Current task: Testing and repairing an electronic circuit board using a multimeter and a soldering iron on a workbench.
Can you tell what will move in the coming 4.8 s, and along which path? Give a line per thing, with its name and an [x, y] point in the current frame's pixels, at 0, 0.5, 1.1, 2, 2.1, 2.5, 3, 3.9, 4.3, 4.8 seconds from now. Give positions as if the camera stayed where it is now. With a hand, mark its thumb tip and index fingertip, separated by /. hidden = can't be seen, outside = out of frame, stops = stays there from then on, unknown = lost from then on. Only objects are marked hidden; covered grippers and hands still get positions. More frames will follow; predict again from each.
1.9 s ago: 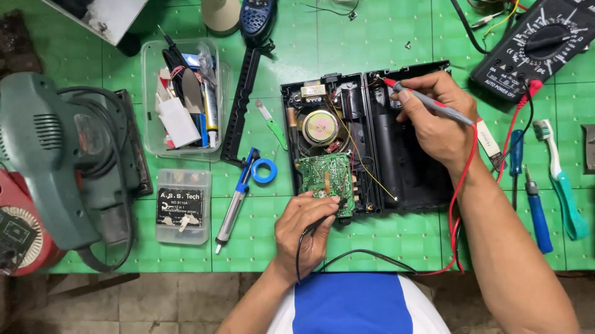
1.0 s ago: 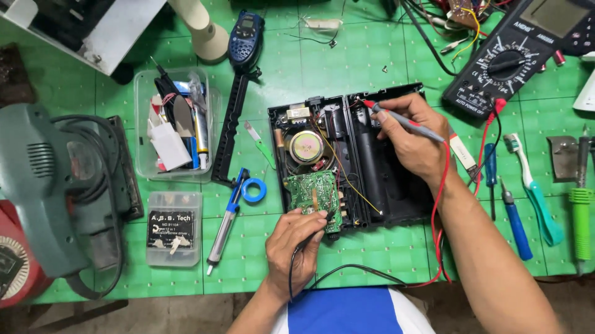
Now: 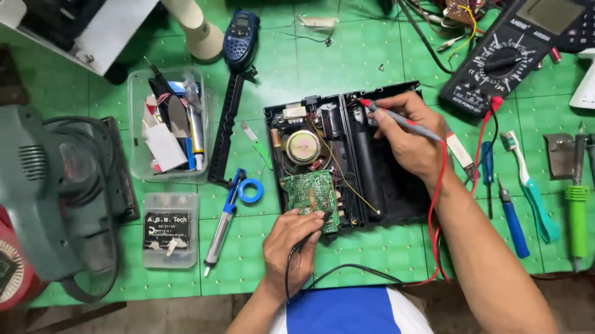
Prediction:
red and grey multimeter probe: [402, 121] [402, 120] [402, 120] [402, 120] [402, 121] [460, 208] [444, 252] [437, 246] stops
right hand: [377, 112]/[379, 106] [377, 111]/[380, 105] [378, 111]/[379, 106] [375, 110]/[378, 106] [375, 110]/[378, 107] [428, 197]/[431, 184] [415, 237]/[417, 231] [411, 232]/[411, 226] stops

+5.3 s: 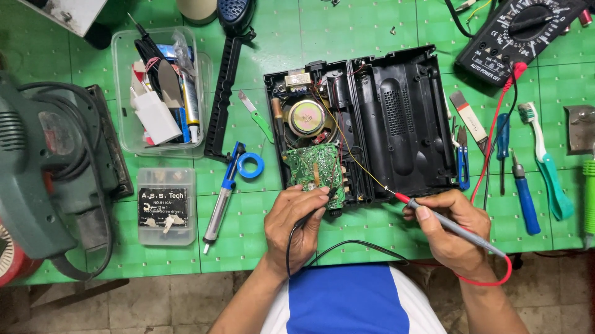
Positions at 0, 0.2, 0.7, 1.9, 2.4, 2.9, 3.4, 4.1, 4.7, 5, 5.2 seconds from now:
black multimeter probe: [308, 215] [308, 218] [309, 213] [311, 211] [299, 202] [300, 203] [306, 206] [311, 207] [316, 214] stops
left hand: [324, 208]/[326, 200] [324, 208]/[327, 201] [325, 209]/[327, 199] [322, 207]/[325, 196] [309, 201]/[312, 189] [311, 201]/[313, 190] [316, 202]/[320, 190] [321, 203]/[325, 193] [329, 209]/[333, 202] stops

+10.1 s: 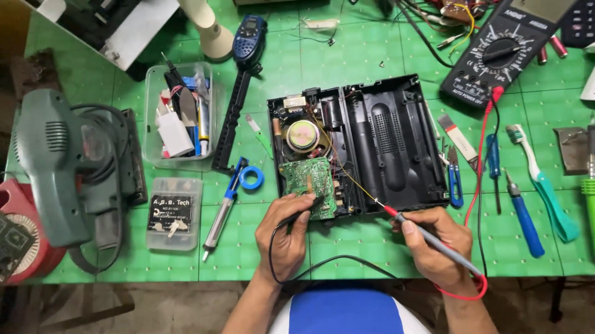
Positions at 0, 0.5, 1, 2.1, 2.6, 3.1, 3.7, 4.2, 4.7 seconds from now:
black multimeter probe: [296, 215] [296, 215] [298, 215] [283, 212] [286, 210] [287, 211] [288, 212] [287, 212] [292, 210]
left hand: [306, 212]/[311, 204] [308, 212]/[312, 204] [308, 212]/[312, 205] [293, 208]/[297, 202] [294, 208]/[299, 200] [296, 208]/[300, 202] [297, 209]/[300, 202] [297, 208]/[300, 201] [302, 206]/[305, 197]

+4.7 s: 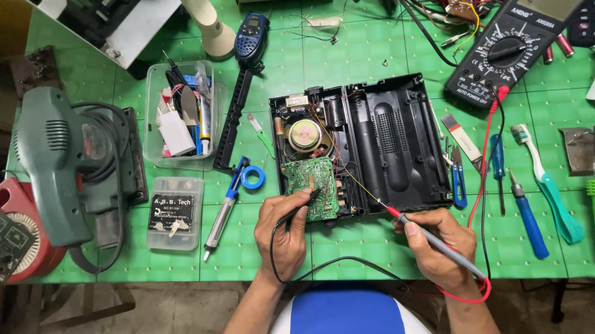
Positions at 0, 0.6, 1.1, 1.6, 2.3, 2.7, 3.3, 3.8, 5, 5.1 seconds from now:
black multimeter probe: [295, 210] [296, 209] [295, 212] [291, 210] [291, 211] [275, 210] [254, 183] [256, 185] stops
left hand: [305, 206]/[307, 197] [306, 205]/[308, 196] [306, 206]/[309, 197] [301, 205]/[304, 196] [300, 205]/[303, 196] [287, 203]/[290, 193] [261, 181]/[266, 172] [262, 182]/[268, 175] [267, 184]/[269, 174] [268, 185]/[272, 175]

